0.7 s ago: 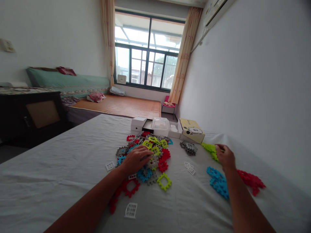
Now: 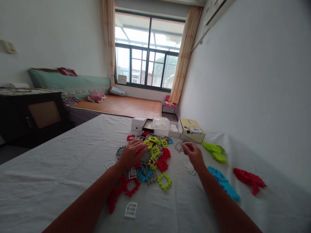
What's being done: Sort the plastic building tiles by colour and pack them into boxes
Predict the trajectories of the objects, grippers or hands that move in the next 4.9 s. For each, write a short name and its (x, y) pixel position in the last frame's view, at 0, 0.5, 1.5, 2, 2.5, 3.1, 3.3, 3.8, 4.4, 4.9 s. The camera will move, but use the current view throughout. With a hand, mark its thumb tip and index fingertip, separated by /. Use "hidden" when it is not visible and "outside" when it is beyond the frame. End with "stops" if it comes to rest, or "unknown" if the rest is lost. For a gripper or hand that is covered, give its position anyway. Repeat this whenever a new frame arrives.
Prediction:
grey tile with white window: (179, 146) (190, 149) hidden hidden hidden hidden hidden hidden hidden hidden
solid blue tile: hidden (133, 148) (165, 160) (215, 172) stops
solid red tile: hidden (139, 157) (139, 157) (139, 157) (138, 159) (157, 164) (158, 169) (236, 164) hidden hidden
left hand: (146, 150)/(149, 147) (136, 147)/(139, 143) (152, 160)/(155, 157) (137, 143)/(139, 141) (140, 151)/(142, 147) (151, 161)/(152, 158) (153, 166)/(156, 163) (149, 157)/(151, 156) (139, 147)/(141, 145) (143, 158)/(146, 154)
right hand: (183, 147)/(184, 147) (196, 147)/(197, 145) (172, 158)/(169, 156) (213, 160)/(215, 163) (171, 171)/(174, 175) (163, 169)/(161, 161) (165, 166)/(162, 161) (241, 157)/(240, 158) (233, 156)/(231, 149) (196, 152)/(192, 149)

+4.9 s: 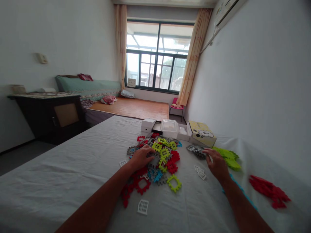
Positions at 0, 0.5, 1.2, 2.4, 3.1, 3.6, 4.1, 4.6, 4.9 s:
grey square frame tile: (155, 158) (165, 166) (197, 150) (197, 150) hidden hidden hidden hidden hidden
grey toothed tile: hidden hidden hidden (169, 158) (202, 150) (199, 149) (199, 149) hidden hidden
left hand: (153, 158)/(156, 154) (164, 162)/(165, 161) (154, 151)/(153, 152) (165, 163)/(169, 163) (156, 153)/(161, 153) (158, 159)/(157, 157) (156, 159)/(157, 155) (155, 161)/(159, 155) (160, 166)/(161, 159)
right hand: (206, 156)/(202, 152) (171, 166)/(168, 162) (203, 152)/(201, 146) (176, 161)/(172, 158) (208, 149)/(209, 149) (200, 153)/(198, 148) (191, 156)/(188, 152) (187, 159)/(182, 157) (185, 160)/(181, 158)

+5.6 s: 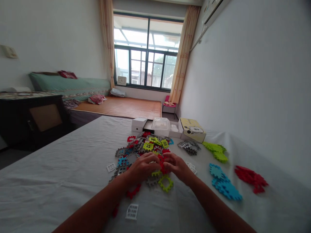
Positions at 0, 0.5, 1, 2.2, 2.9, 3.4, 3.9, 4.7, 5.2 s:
red tile with white window: (163, 163) (204, 151) (252, 176) (245, 171) hidden hidden hidden hidden hidden
left hand: (159, 168)/(162, 169) (153, 161)/(159, 162) (144, 153)/(150, 153) (143, 154)/(149, 155) (127, 140)/(130, 137) (135, 146)/(139, 144) (143, 165)/(148, 156) (146, 164)/(149, 161) (142, 160)/(148, 158)
right hand: (166, 163)/(163, 157) (208, 149)/(206, 147) (257, 171)/(255, 170) (237, 170)/(241, 168) (111, 227)/(90, 231) (157, 149)/(155, 148) (164, 163)/(161, 154) (156, 166)/(154, 163) (164, 161)/(160, 155)

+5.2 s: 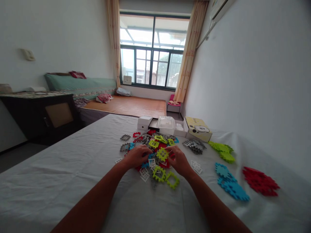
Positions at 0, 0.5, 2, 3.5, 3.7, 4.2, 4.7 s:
lime green square frame tile: (172, 181) (172, 181) (172, 181) (172, 181) (172, 181) (170, 179) (220, 145)
lime green tile with white window: (163, 155) (216, 146) hidden hidden hidden hidden hidden
lime green open tile: (159, 173) (159, 173) (219, 147) hidden hidden hidden hidden
blue toothed tile: (149, 161) (149, 161) (149, 161) (200, 156) (227, 171) (224, 171) (224, 171)
left hand: (148, 156)/(153, 155) (148, 157)/(153, 156) (148, 153)/(152, 153) (156, 159)/(160, 157) (156, 158)/(159, 157) (152, 154)/(156, 154) (154, 155)/(157, 156)
right hand: (169, 158)/(165, 152) (218, 149)/(219, 148) (214, 149)/(221, 144) (203, 155)/(198, 151) (230, 166)/(224, 164) (171, 187)/(170, 174) (216, 147)/(218, 142)

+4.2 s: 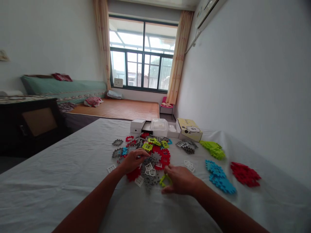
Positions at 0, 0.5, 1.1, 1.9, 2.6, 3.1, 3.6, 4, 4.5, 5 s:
lime green square frame tile: (165, 181) (210, 143) hidden hidden hidden hidden hidden hidden hidden hidden
solid grey tile: (155, 158) (155, 158) (155, 158) (184, 145) (186, 145) hidden hidden hidden hidden hidden
red tile with white window: hidden hidden hidden (166, 165) (165, 168) (200, 155) (247, 171) hidden hidden hidden
left hand: (146, 158)/(150, 157) (148, 158)/(151, 159) (144, 155)/(148, 156) (144, 157)/(149, 157) (144, 158)/(149, 158) (144, 157)/(148, 158) (143, 157)/(148, 157) (143, 159)/(148, 160) (127, 145)/(130, 142) (136, 148)/(135, 146)
right hand: (166, 189)/(164, 176) (206, 145)/(208, 141) (162, 159)/(160, 153) (186, 142)/(184, 142) (166, 168)/(166, 163) (203, 154)/(203, 153) unknown

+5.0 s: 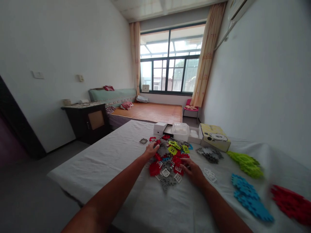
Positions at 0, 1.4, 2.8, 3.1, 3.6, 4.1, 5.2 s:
lime green toothed tile: (173, 150) (173, 150) (245, 159) (241, 160) hidden hidden hidden
red toothed tile: hidden hidden hidden (180, 155) (177, 158) (178, 156) (215, 151)
left hand: (158, 146)/(157, 145) (148, 143)/(151, 145) stops
right hand: (182, 166)/(180, 161) (182, 166)/(180, 160) (259, 162)/(259, 161) (211, 154)/(210, 151) (178, 165)/(177, 155) (182, 161)/(179, 157) (223, 153)/(223, 153)

